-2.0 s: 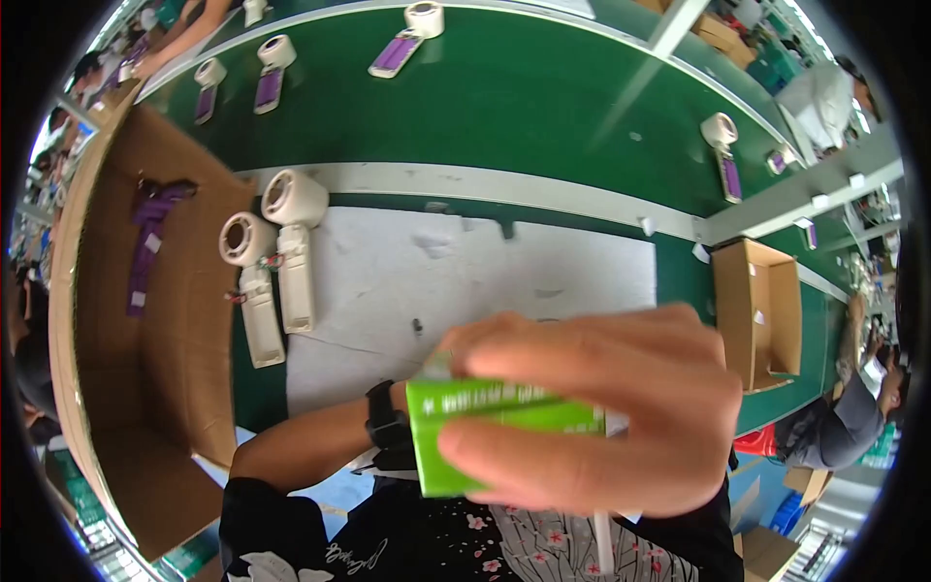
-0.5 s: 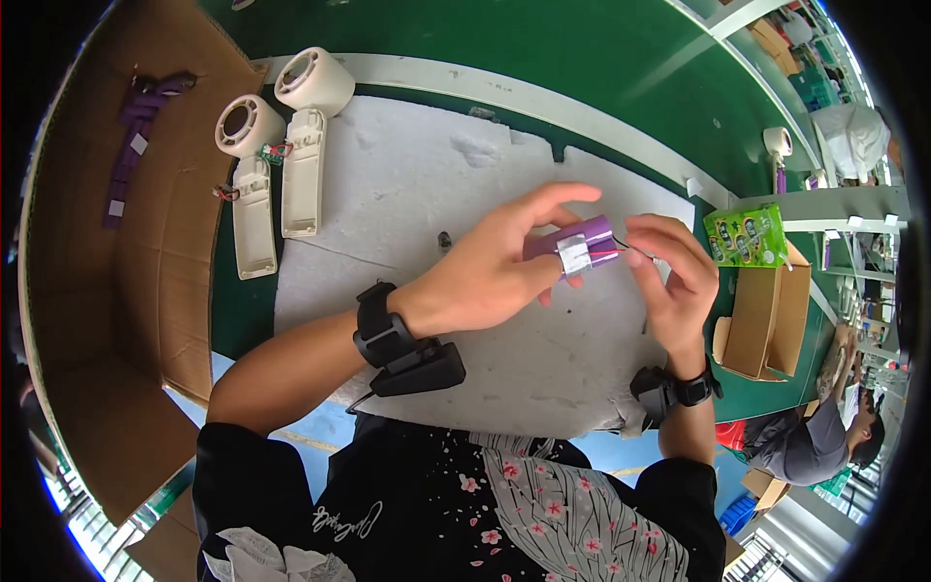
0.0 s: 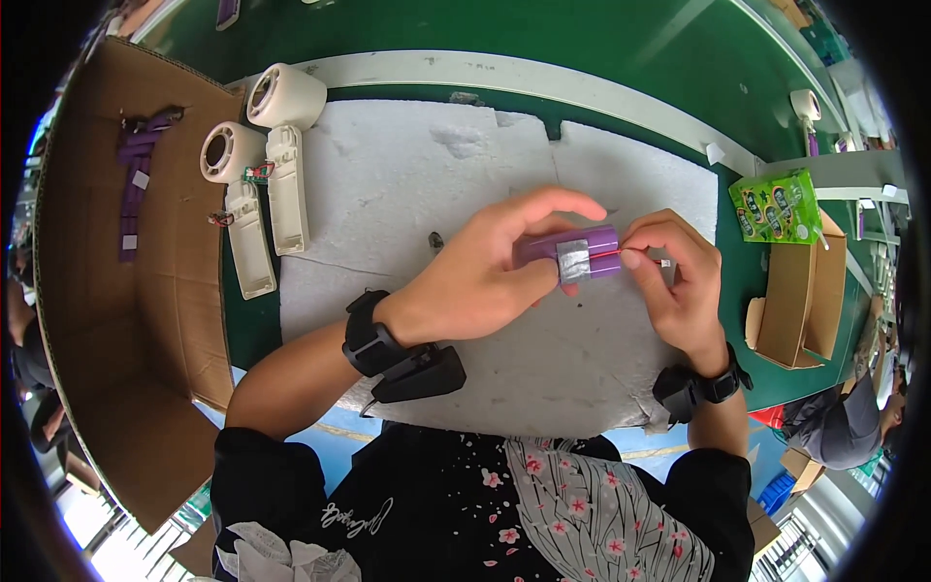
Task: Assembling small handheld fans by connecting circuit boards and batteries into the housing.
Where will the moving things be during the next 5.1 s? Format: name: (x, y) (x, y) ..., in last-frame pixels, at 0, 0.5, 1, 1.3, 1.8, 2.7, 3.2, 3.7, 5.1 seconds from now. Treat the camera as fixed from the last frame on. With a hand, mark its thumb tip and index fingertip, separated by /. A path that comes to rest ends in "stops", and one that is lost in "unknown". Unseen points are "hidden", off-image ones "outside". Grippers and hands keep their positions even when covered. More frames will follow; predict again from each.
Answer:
purple battery pack: (570, 256) (584, 254) (598, 241) (607, 249) (658, 260) (639, 284) (650, 303) (639, 279) (630, 305)
cream handheld fan housing: (287, 157) (287, 157) (287, 157) (287, 157) (287, 157) (287, 157) (317, 162) (586, 253) (599, 254)
left hand: (546, 272)/(600, 211) (566, 272)/(608, 223) (580, 263)/(616, 207) (588, 278)/(626, 216) (497, 257)/(532, 167) (213, 140)/(206, 103) (325, 92)/(308, 43) (605, 220)/(582, 159) (536, 280)/(576, 271)
right hand: (626, 255)/(631, 247) (635, 242)/(638, 244) (658, 227)/(643, 210) (667, 227)/(634, 211) (689, 208)/(657, 213) (668, 207)/(643, 235) (666, 220)/(638, 247) (598, 281)/(608, 245) (592, 288)/(597, 278)

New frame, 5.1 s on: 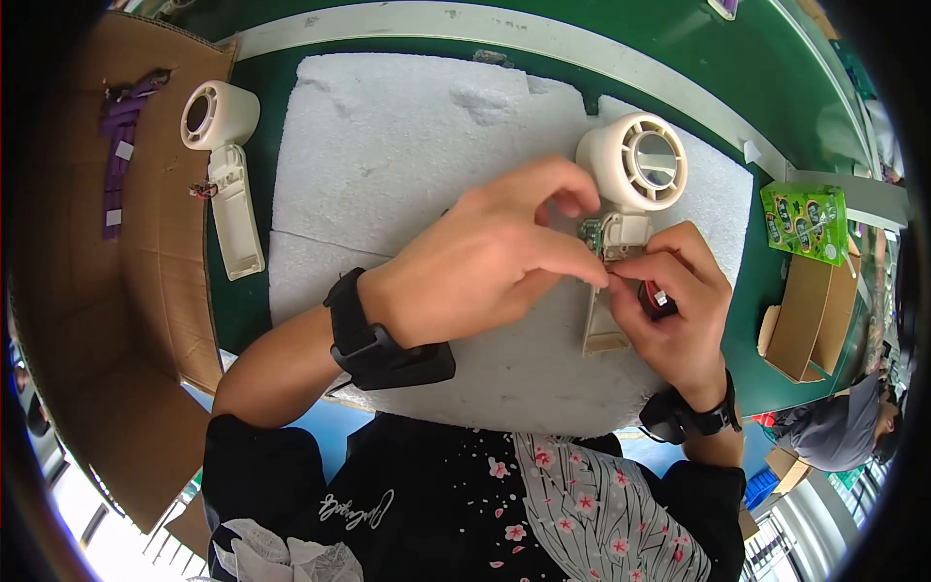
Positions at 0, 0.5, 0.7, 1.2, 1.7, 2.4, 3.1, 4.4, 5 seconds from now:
purple battery pack: (655, 301) (654, 298) (651, 297) (648, 324) (664, 308) (650, 317) (653, 308) (629, 313) (633, 309)
cream handheld fan housing: (623, 240) (619, 237) (618, 236) (610, 239) (606, 244) (608, 245) (606, 245) (602, 245) (598, 246)
left hand: (556, 266)/(604, 261) (578, 274)/(620, 276) (571, 273)/(614, 282) (590, 302)/(603, 288) (591, 288)/(593, 262) (578, 283)/(602, 267) (562, 280)/(608, 230) (562, 260)/(631, 229) (563, 246)/(611, 227)
right hand: (614, 278)/(623, 269) (614, 279)/(625, 266) (614, 276)/(627, 263) (614, 288)/(615, 277) (616, 285)/(623, 266) (602, 295)/(607, 273) (605, 283)/(601, 263) (606, 278)/(619, 244) (601, 266)/(629, 220)

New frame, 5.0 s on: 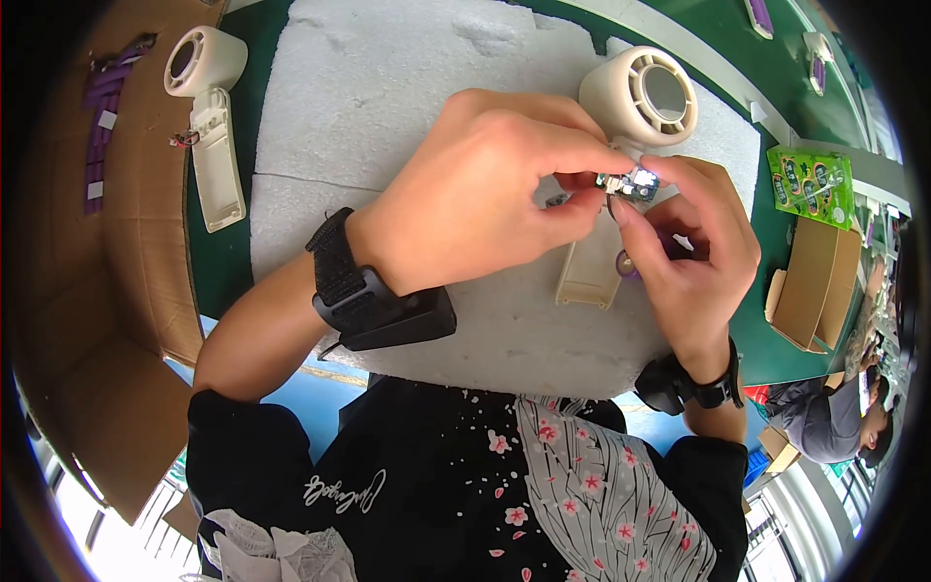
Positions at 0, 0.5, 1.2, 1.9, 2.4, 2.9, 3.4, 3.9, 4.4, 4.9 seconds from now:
purple battery pack: (652, 255) (654, 252) (652, 261) (658, 259) (666, 258) (659, 254) (655, 258) (669, 253) (674, 259) (696, 251)
cream handheld fan housing: (611, 189) (613, 190) (614, 191) (613, 191) (615, 191) (612, 192) (616, 195) (613, 192) (598, 160) (602, 160)
left hand: (577, 184)/(629, 162) (582, 183)/(627, 168) (595, 211)/(627, 157) (595, 213)/(625, 163) (596, 214)/(619, 164) (610, 198)/(630, 167) (598, 199)/(636, 185) (582, 204)/(630, 186) (577, 180)/(618, 145) (587, 180)/(622, 150)
right hand: (615, 209)/(646, 159) (618, 203)/(641, 150) (631, 196)/(644, 162) (631, 211)/(641, 178) (634, 210)/(650, 182) (632, 205)/(648, 178) (633, 211)/(654, 206) (649, 278)/(648, 223) (681, 338)/(645, 188) (727, 350)/(658, 182)

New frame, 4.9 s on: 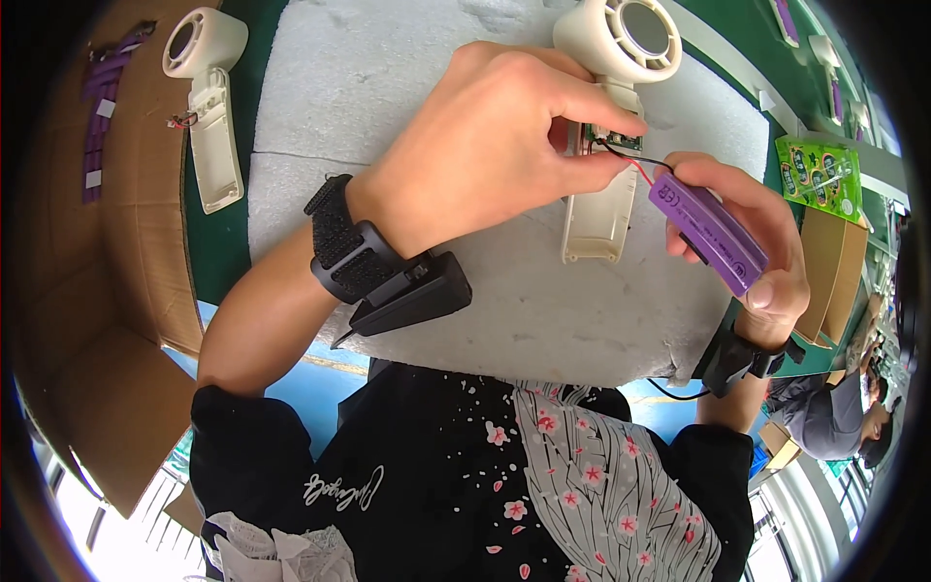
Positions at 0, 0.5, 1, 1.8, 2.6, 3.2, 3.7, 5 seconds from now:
purple battery pack: (707, 233) (668, 245) (639, 245) (609, 223) (605, 219) (606, 210) (612, 215) (609, 231)
cream handheld fan housing: (611, 140) (609, 139) (611, 139) (609, 139) (607, 144) (611, 140) (619, 146) (624, 155)
left hand: (596, 159)/(631, 129) (594, 157)/(634, 129) (593, 152)/(633, 131) (579, 146)/(635, 128) (600, 171)/(641, 132) (631, 189)/(656, 127) (584, 192)/(633, 144) (581, 220)/(633, 147)
right hand: (740, 335)/(667, 163) (671, 340)/(652, 170) (634, 307)/(644, 169) (619, 278)/(620, 198) (617, 270)/(621, 201) (623, 266)/(636, 186) (617, 278)/(637, 192) (602, 307)/(623, 220)

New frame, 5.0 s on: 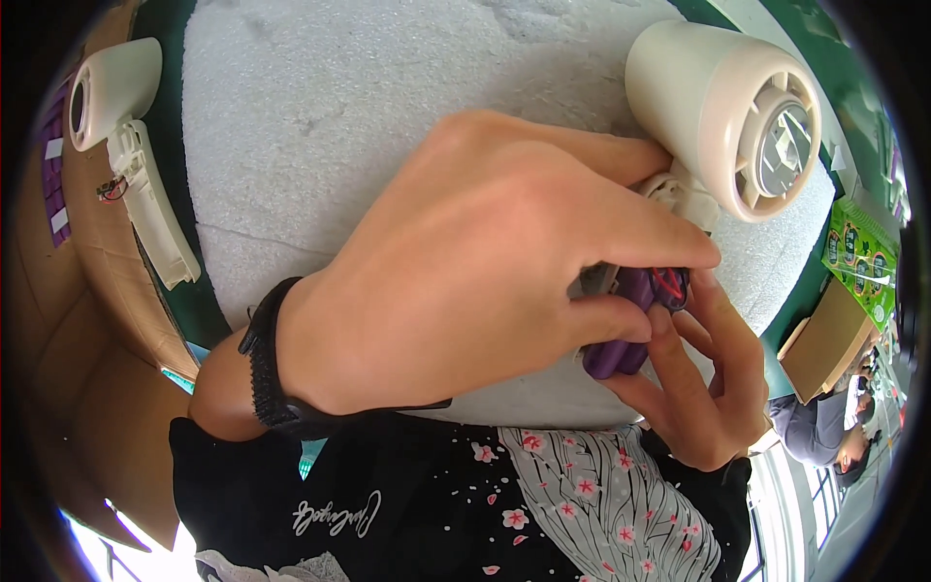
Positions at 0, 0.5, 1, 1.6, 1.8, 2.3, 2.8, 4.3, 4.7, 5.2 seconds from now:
purple battery pack: (630, 323) (628, 321) (626, 312) (630, 307) (627, 306) (629, 328) (655, 289) hidden hidden hidden
cream handheld fan housing: (672, 226) (672, 223) (669, 217) (669, 216) (667, 211) (666, 237) (698, 193) hidden hidden hidden
cream handheld fan housing: (134, 163) (134, 163) (134, 163) (134, 163) (134, 163) (134, 163) (134, 163) (594, 116) (580, 90) (580, 90)
left hand: (600, 310)/(690, 244) (605, 319)/(692, 250) (608, 310)/(694, 246) (609, 300)/(691, 245) (611, 298)/(687, 243) (606, 305)/(687, 249) (616, 249)/(686, 167) (678, 58)/outside unknown
right hand: (604, 383)/(649, 304) (605, 378)/(633, 311) (608, 354)/(627, 300) (610, 350)/(673, 271) (614, 343)/(666, 269) (633, 324)/(662, 288) (619, 275)/(686, 200) (740, 164)/(739, 157) (738, 163)/(737, 155) (733, 167)/(732, 159)

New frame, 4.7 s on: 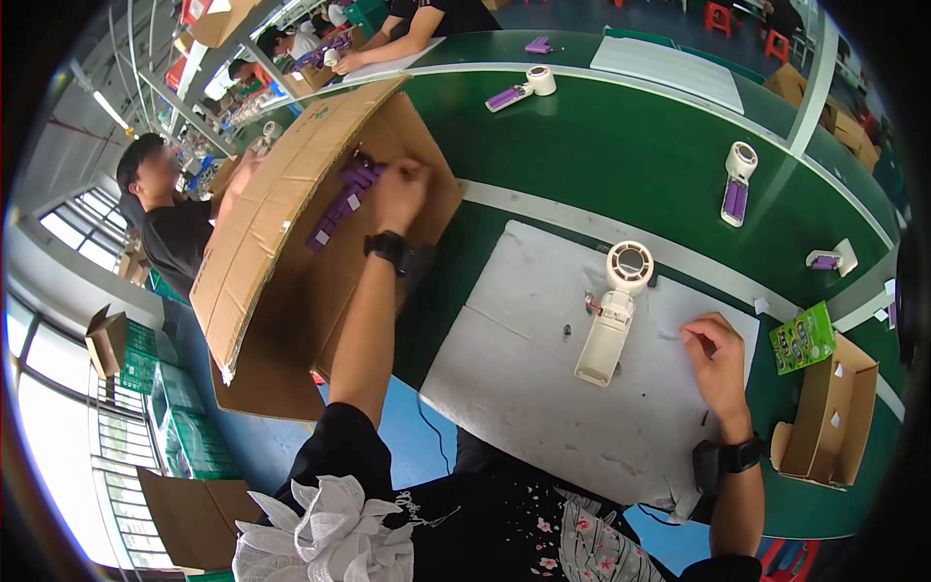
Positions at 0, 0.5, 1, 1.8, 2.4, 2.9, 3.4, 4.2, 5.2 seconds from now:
cream handheld fan housing: (614, 313) (614, 313) (614, 313) (648, 344) (665, 357) (667, 358) (663, 361) stops
purple battery pack: (424, 184) (486, 205) (563, 234) (699, 383) (680, 369) (670, 368) stops
left hand: (433, 170)/(425, 168) (401, 185)/(389, 176) (536, 271)/(534, 246) (630, 375)/(651, 319) (628, 372)/(647, 357) (622, 359)/(644, 358) (631, 368)/(649, 362) (637, 381)/(640, 363) (641, 362)/(649, 356)
right hand: (690, 335)/(690, 332) (687, 337)/(686, 334) (681, 346)/(676, 340) (706, 328)/(698, 364) (656, 377)/(676, 380) (656, 382)/(662, 375) (658, 381)/(671, 380) (675, 372)/(667, 351) (655, 371)/(658, 358)

